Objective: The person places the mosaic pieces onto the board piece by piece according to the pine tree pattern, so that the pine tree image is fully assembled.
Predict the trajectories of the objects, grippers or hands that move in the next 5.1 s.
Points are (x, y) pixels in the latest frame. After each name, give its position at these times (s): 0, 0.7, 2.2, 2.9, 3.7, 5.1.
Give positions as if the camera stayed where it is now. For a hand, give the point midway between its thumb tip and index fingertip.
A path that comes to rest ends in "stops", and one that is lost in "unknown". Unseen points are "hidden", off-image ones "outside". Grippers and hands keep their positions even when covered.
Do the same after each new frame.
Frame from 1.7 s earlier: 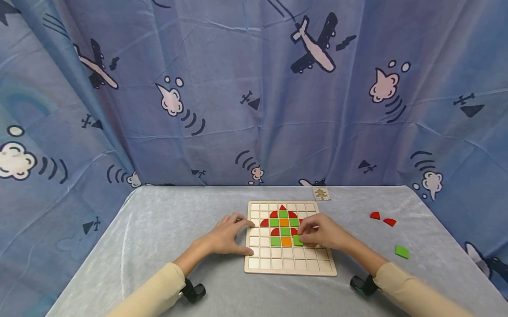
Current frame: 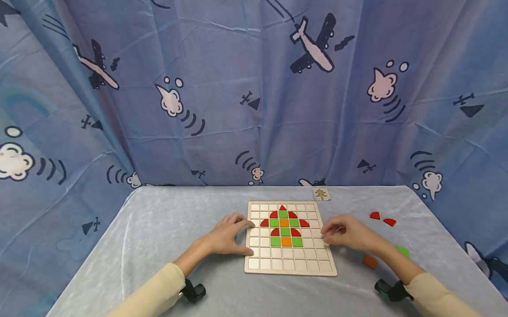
right hand: (330, 237) (351, 238) (388, 214) (382, 215) (381, 216) (387, 219)

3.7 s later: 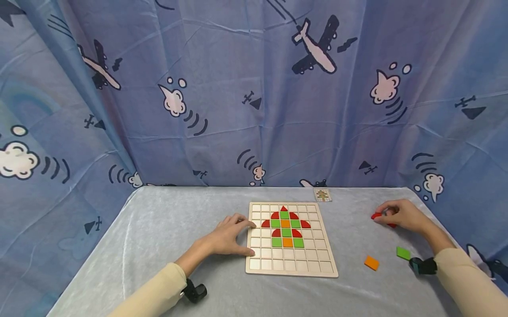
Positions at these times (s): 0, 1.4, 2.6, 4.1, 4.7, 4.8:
red quarter-circle tile: (376, 216) (381, 219) (368, 214) (326, 225) (301, 235) (297, 235)
right hand: (382, 217) (389, 220) (376, 215) (336, 223) (311, 230) (306, 231)

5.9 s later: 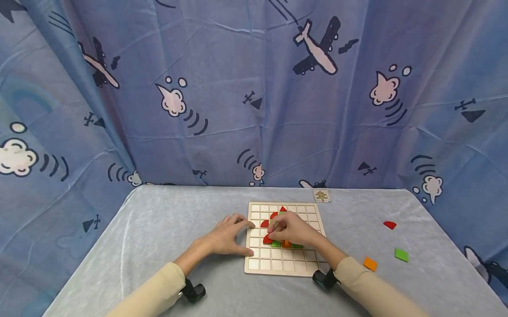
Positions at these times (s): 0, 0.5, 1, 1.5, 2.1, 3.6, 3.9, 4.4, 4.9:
right hand: (277, 236) (275, 239) (275, 240) (286, 235) (324, 236) (401, 226) (399, 226) stops

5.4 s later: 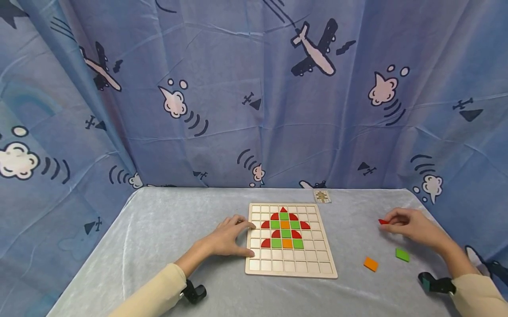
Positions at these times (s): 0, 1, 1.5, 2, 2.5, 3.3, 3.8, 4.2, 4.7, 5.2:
red quarter-circle tile: (384, 222) (359, 226) (343, 228) (323, 234) (310, 240) (308, 243) stops
right hand: (389, 225) (360, 224) (346, 229) (329, 236) (317, 240) (315, 243) (316, 242) (333, 236) (371, 238) (398, 242)

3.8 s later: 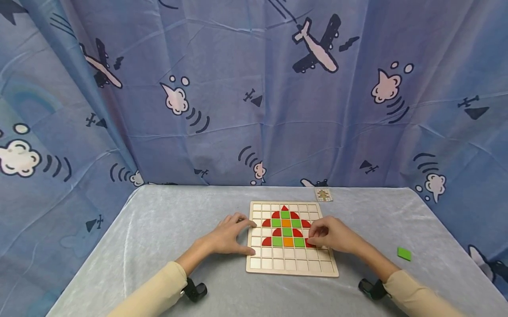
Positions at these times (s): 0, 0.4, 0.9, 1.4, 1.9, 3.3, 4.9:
green square tile: (404, 254) (404, 254) (404, 254) (404, 254) (403, 251) (393, 241) (312, 245)
right hand: (318, 240) (335, 234) (373, 237) (400, 241) (410, 247) (398, 237) (322, 242)

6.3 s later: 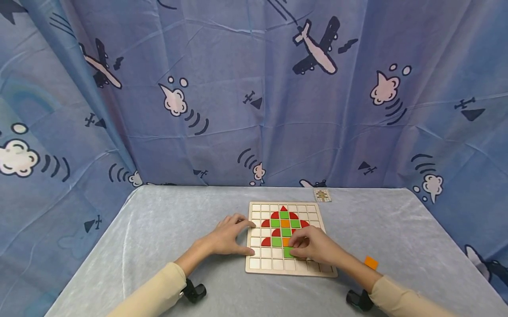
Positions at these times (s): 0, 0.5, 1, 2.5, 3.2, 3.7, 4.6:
orange square tile: (371, 263) (371, 263) hidden (370, 261) (370, 261) (359, 255) (329, 250)
right hand: (298, 250) (298, 250) (320, 248) (373, 261) (374, 261) (363, 252) (338, 249)

